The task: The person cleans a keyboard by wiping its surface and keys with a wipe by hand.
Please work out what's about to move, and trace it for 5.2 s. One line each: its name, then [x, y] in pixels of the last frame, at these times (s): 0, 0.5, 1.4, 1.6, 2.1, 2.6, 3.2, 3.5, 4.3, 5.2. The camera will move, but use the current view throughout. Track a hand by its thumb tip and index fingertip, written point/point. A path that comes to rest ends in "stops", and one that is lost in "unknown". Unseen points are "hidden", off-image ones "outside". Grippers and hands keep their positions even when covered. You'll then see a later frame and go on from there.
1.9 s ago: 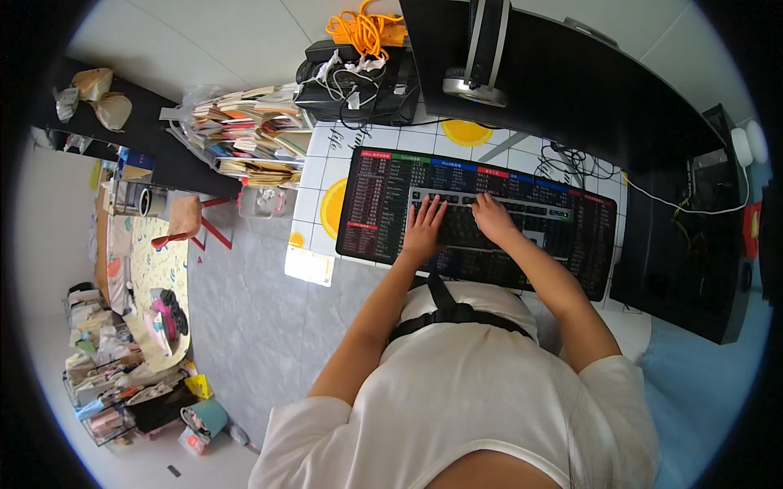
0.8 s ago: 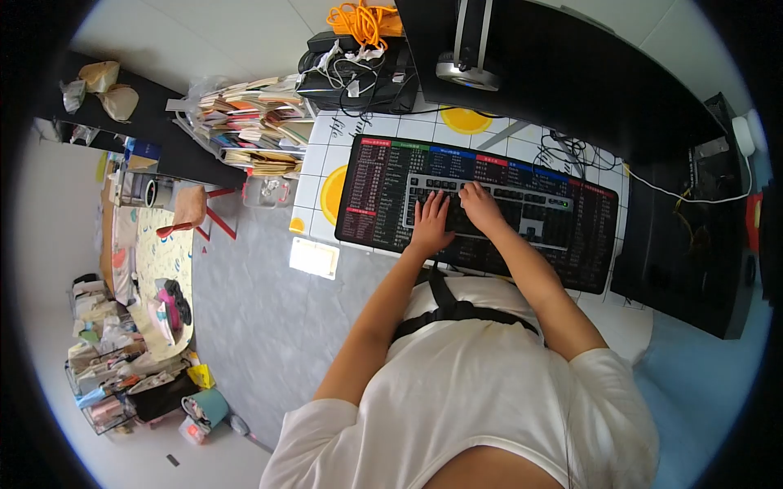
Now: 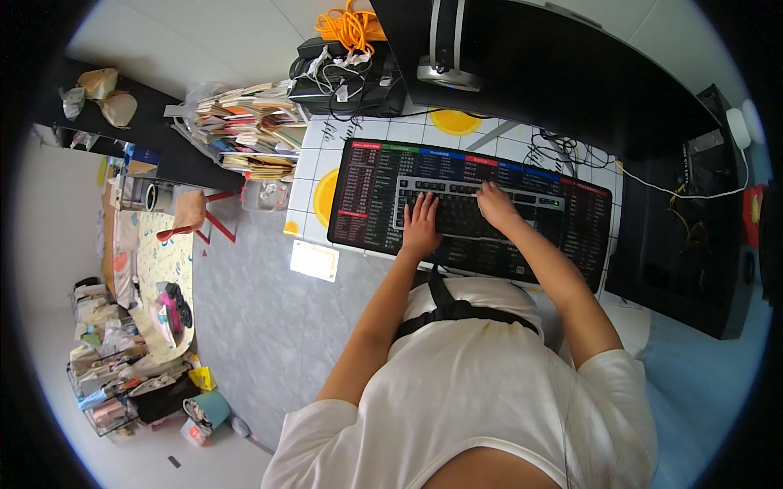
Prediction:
crumpled white wipe: [481, 189] [502, 194] [503, 206] [498, 209] [497, 208] [491, 205] [481, 204] [476, 204] [493, 197] [530, 210]
left hand: [444, 238]/[440, 199] [471, 240]/[475, 207] [469, 223]/[490, 194] [470, 230]/[493, 202] [481, 227]/[499, 196] [483, 244]/[475, 199] stops
right hand: [490, 204]/[487, 199] [510, 207]/[509, 199] [513, 210]/[508, 202] [508, 207]/[505, 201] [505, 209]/[503, 201] [501, 205]/[495, 198] [487, 203]/[482, 195] [485, 204]/[482, 198] [501, 209]/[499, 200] [539, 217]/[537, 207]

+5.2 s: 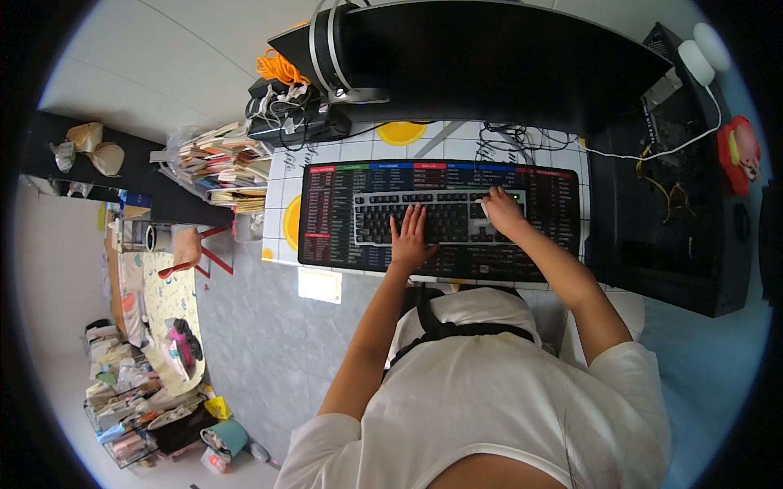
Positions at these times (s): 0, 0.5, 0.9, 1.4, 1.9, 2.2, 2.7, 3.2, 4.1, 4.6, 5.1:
crumpled white wipe: [486, 207] [508, 205] [461, 213] [459, 212] [457, 213] [457, 212] [459, 210] [459, 214] [462, 211] [461, 212] [459, 220]
right hand: [497, 212]/[493, 202] [516, 211]/[513, 198] [471, 212]/[471, 206] [467, 219]/[473, 205] [464, 220]/[471, 206] [463, 224]/[474, 205] [466, 221]/[472, 204] [464, 223]/[473, 207] [465, 220]/[475, 201] [463, 224]/[473, 205] [463, 229]/[473, 210]

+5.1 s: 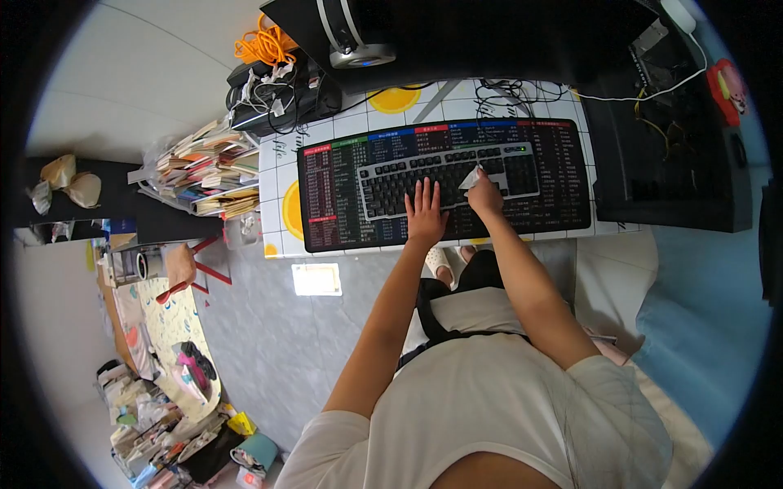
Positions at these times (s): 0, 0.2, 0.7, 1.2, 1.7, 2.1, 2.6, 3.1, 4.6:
crumpled white wipe: [470, 180] [472, 185] [496, 171] [493, 171] [495, 167] [499, 165] [499, 171] [500, 177] [503, 187]
left hand: [449, 213]/[439, 182] [449, 214]/[439, 183] [456, 214]/[450, 183] [487, 202]/[488, 180] stops
right hand: [476, 188]/[482, 168] [478, 192]/[484, 175] [506, 171]/[507, 158] [497, 183]/[503, 163] [505, 170]/[513, 151] [507, 168]/[507, 157] [503, 159]/[507, 156] [508, 163]/[511, 158] [508, 184]/[507, 180]

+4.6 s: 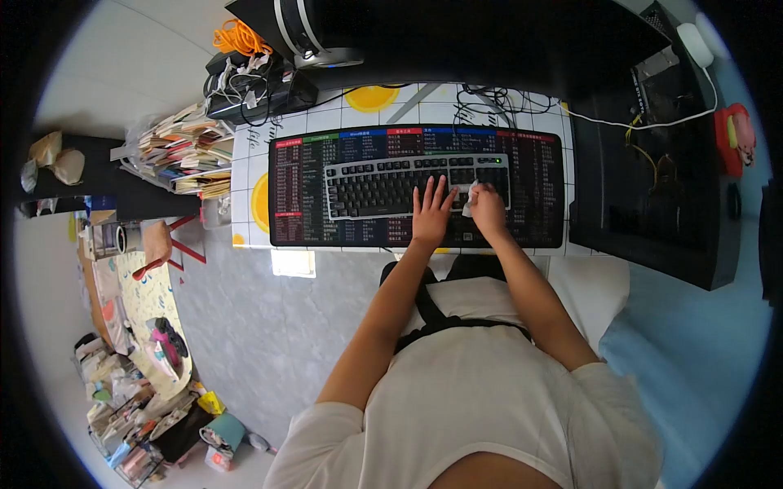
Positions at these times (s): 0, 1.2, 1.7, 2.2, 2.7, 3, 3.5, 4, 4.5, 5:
crumpled white wipe: [471, 199] [460, 187] [453, 187] [450, 189] stops
left hand: [451, 211]/[459, 190] [437, 221]/[442, 192] [438, 222]/[441, 192] [438, 223]/[441, 191] [436, 223]/[439, 191] [437, 223]/[441, 191] [428, 224]/[435, 195] stops
right hand: [477, 197]/[477, 193] [472, 196]/[469, 192] [461, 208]/[458, 190] [459, 214]/[455, 194] [455, 208]/[456, 201] [456, 206]/[455, 202] [455, 199]/[456, 191] [462, 203]/[455, 197] [465, 198]/[459, 196] [459, 197]/[459, 193]

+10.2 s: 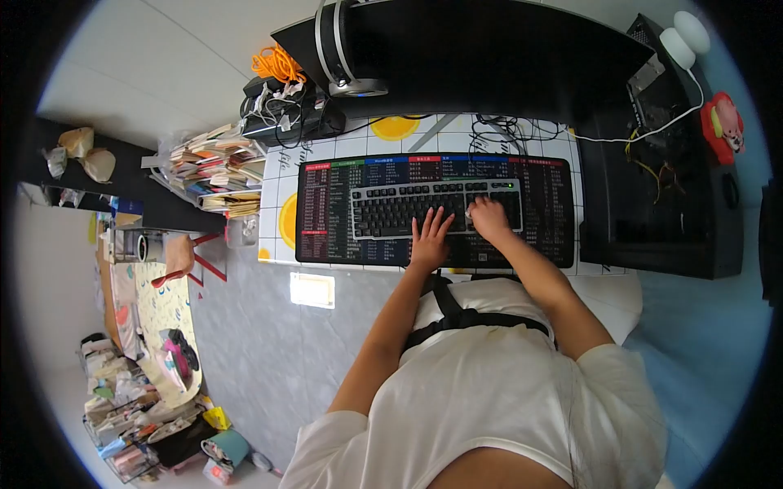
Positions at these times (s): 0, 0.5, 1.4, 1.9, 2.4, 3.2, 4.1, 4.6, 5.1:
crumpled white wipe: [469, 213] [471, 213] [477, 211] [470, 208] [487, 215] [479, 211] stops

